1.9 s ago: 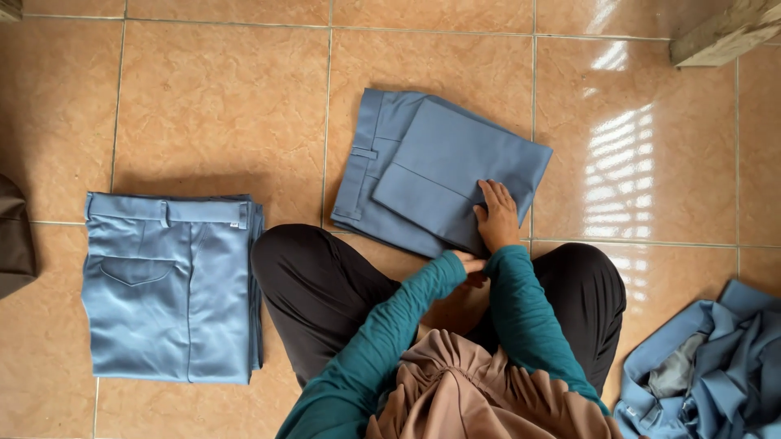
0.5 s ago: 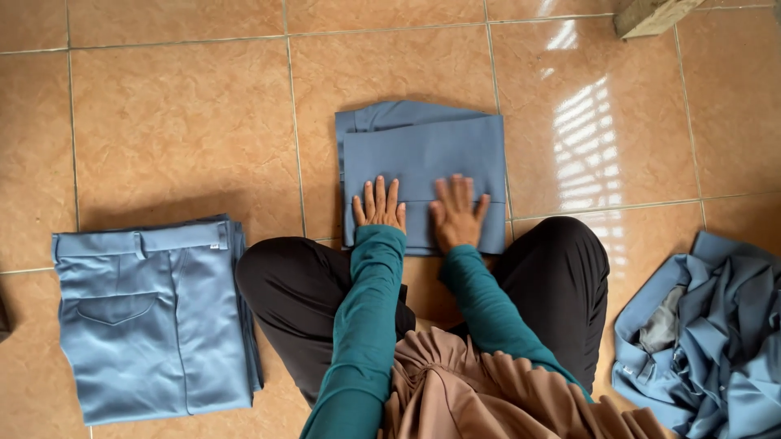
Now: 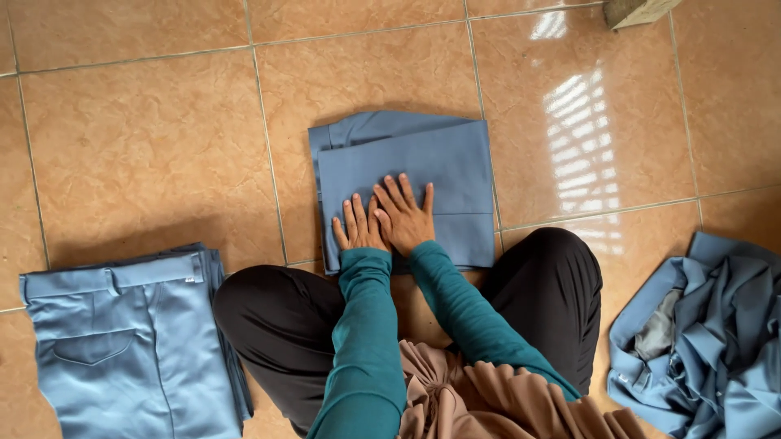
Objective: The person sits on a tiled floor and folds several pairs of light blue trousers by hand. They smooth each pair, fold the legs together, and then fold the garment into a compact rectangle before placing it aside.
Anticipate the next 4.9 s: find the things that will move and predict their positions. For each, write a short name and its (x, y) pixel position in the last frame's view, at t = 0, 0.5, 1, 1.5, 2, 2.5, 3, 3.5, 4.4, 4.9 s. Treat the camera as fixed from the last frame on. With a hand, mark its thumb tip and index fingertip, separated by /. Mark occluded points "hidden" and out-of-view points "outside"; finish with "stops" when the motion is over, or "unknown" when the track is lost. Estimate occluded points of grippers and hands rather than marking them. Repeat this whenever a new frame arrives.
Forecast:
folded light blue trousers: (404, 193) (403, 187) (404, 181) (403, 184) (411, 190) (419, 201) (351, 246) (392, 182) (407, 196) (409, 196)
left hand: (381, 223)/(373, 198) (387, 219)/(377, 194) (385, 216)/(373, 191) (370, 216)/(355, 196) (365, 229)/(326, 221) (371, 232)/(333, 227) (379, 261)/(317, 259) (422, 215)/(412, 192) (381, 219)/(365, 198) (400, 196)/(391, 170)
right hand: (374, 211)/(375, 185) (456, 130)/(478, 107) (429, 201)/(449, 176) (454, 202)/(472, 180) (452, 220)/(472, 186) (438, 284)/(445, 225) (432, 265)/(420, 248) (434, 234)/(442, 219) (455, 212)/(475, 190) (439, 196)/(454, 169)

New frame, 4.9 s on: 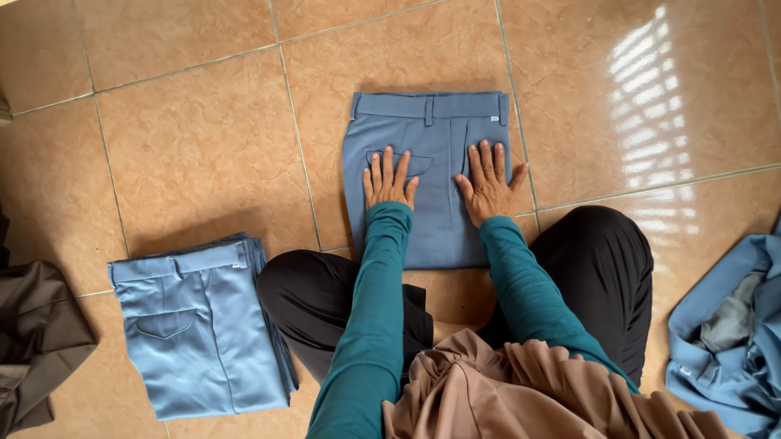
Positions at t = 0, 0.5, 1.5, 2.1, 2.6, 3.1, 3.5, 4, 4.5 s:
folded light blue trousers: (426, 178) (430, 175) (273, 209) (222, 312) (185, 338) (187, 345) stops
left hand: (417, 179)/(406, 153) (375, 195)/(351, 177) (213, 197)/(185, 199) (175, 334)/(158, 343) (170, 318)/(119, 322) (216, 276)/(192, 275) (236, 240)/(210, 233) (313, 208)/(290, 194) (425, 198)/(405, 176)
right hand: (456, 177)/(471, 147) (471, 170)/(479, 150) (276, 224)/(292, 189) (252, 333)/(264, 292) (229, 299)/(211, 259) (226, 279)/(228, 242) (261, 243)/(266, 206) (328, 214)/(341, 179) (446, 191)/(468, 164)

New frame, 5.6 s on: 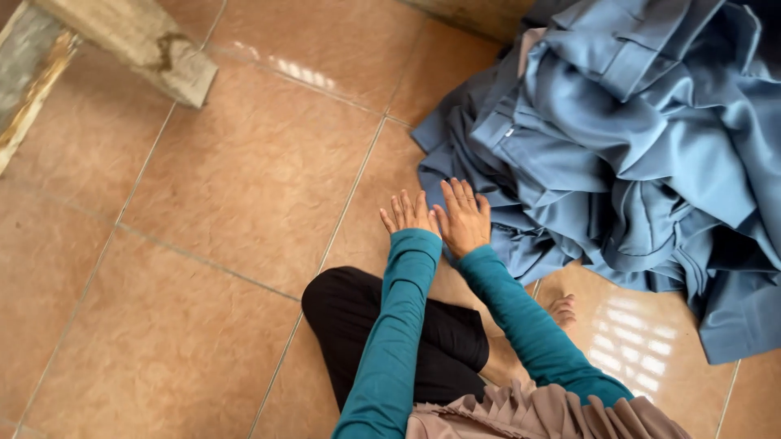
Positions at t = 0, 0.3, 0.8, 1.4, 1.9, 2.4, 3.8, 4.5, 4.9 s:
light blue trousers: (665, 122) (665, 122) (704, 145) (633, 208) (582, 209) (565, 210) (517, 234) (503, 226) (425, 215)
left hand: (432, 213)/(420, 194) (477, 202)/(467, 182) (519, 175)/(457, 135) (394, 222)/(383, 222) (356, 215)/(352, 222) (427, 236)/(364, 207) (331, 215)/(345, 221) (332, 214)/(323, 222) (252, 267)/(247, 282)
right hand: (434, 206)/(442, 182) (569, 147)/(592, 122) (498, 200)/(495, 190) (572, 173)/(606, 144) (461, 147)/(460, 130) (425, 197)/(436, 172) (350, 240)/(339, 221) (389, 238)/(383, 205) (306, 240)/(275, 220)

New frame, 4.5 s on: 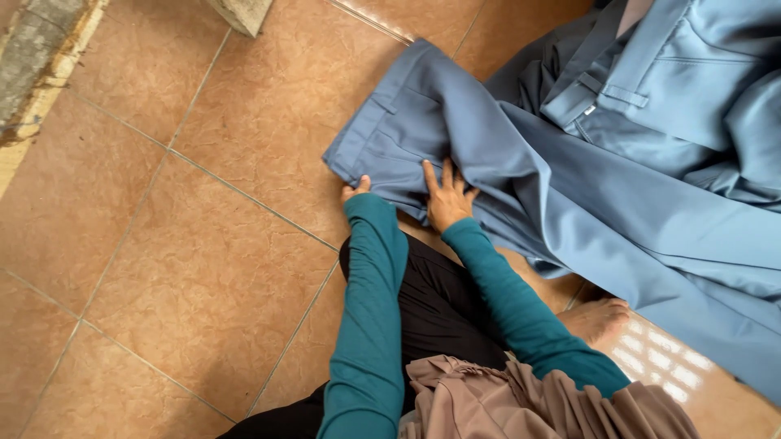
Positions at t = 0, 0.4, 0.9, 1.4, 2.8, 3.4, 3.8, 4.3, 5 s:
light blue trousers: (561, 201) (477, 178) (389, 194) (377, 194) (229, 272) (241, 274) (230, 328) (229, 330) (224, 334)
left hand: (373, 166)/(362, 174) (287, 210)/(281, 224) (207, 314)/(191, 343) (289, 247)/(280, 235) (271, 294)/(258, 282) (267, 312)/(255, 304) (245, 348)/(226, 346) (232, 294)/(202, 289) (216, 299)/(194, 300)
right hand: (429, 200)/(427, 163) (343, 190)/(314, 164) (289, 261)/(272, 258) (320, 264)/(293, 246) (229, 170)/(216, 159) (299, 276)/(276, 264) (302, 366)/(290, 365) (334, 240)/(323, 229) (339, 155)/(323, 149)

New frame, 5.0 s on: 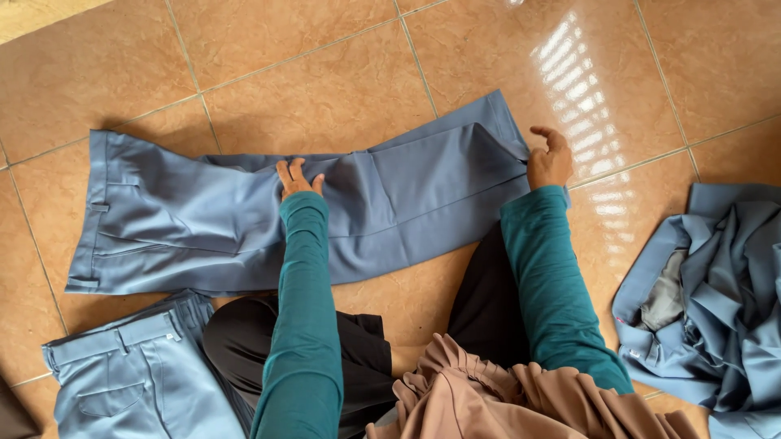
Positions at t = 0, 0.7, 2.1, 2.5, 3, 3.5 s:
light blue trousers: (315, 213) (301, 216) (304, 210) (338, 196) (395, 181) (354, 193)
left hand: (320, 177)/(302, 163) (329, 173)/(330, 154) (321, 184)/(318, 173) (379, 221)/(377, 206) (454, 211)/(451, 177) (436, 183)/(426, 176)
right hand: (543, 148)/(533, 132) (523, 174)/(499, 149) (483, 147)/(500, 139) (545, 129)/(551, 118) (631, 124)/(642, 78) (416, 169)/(446, 104)

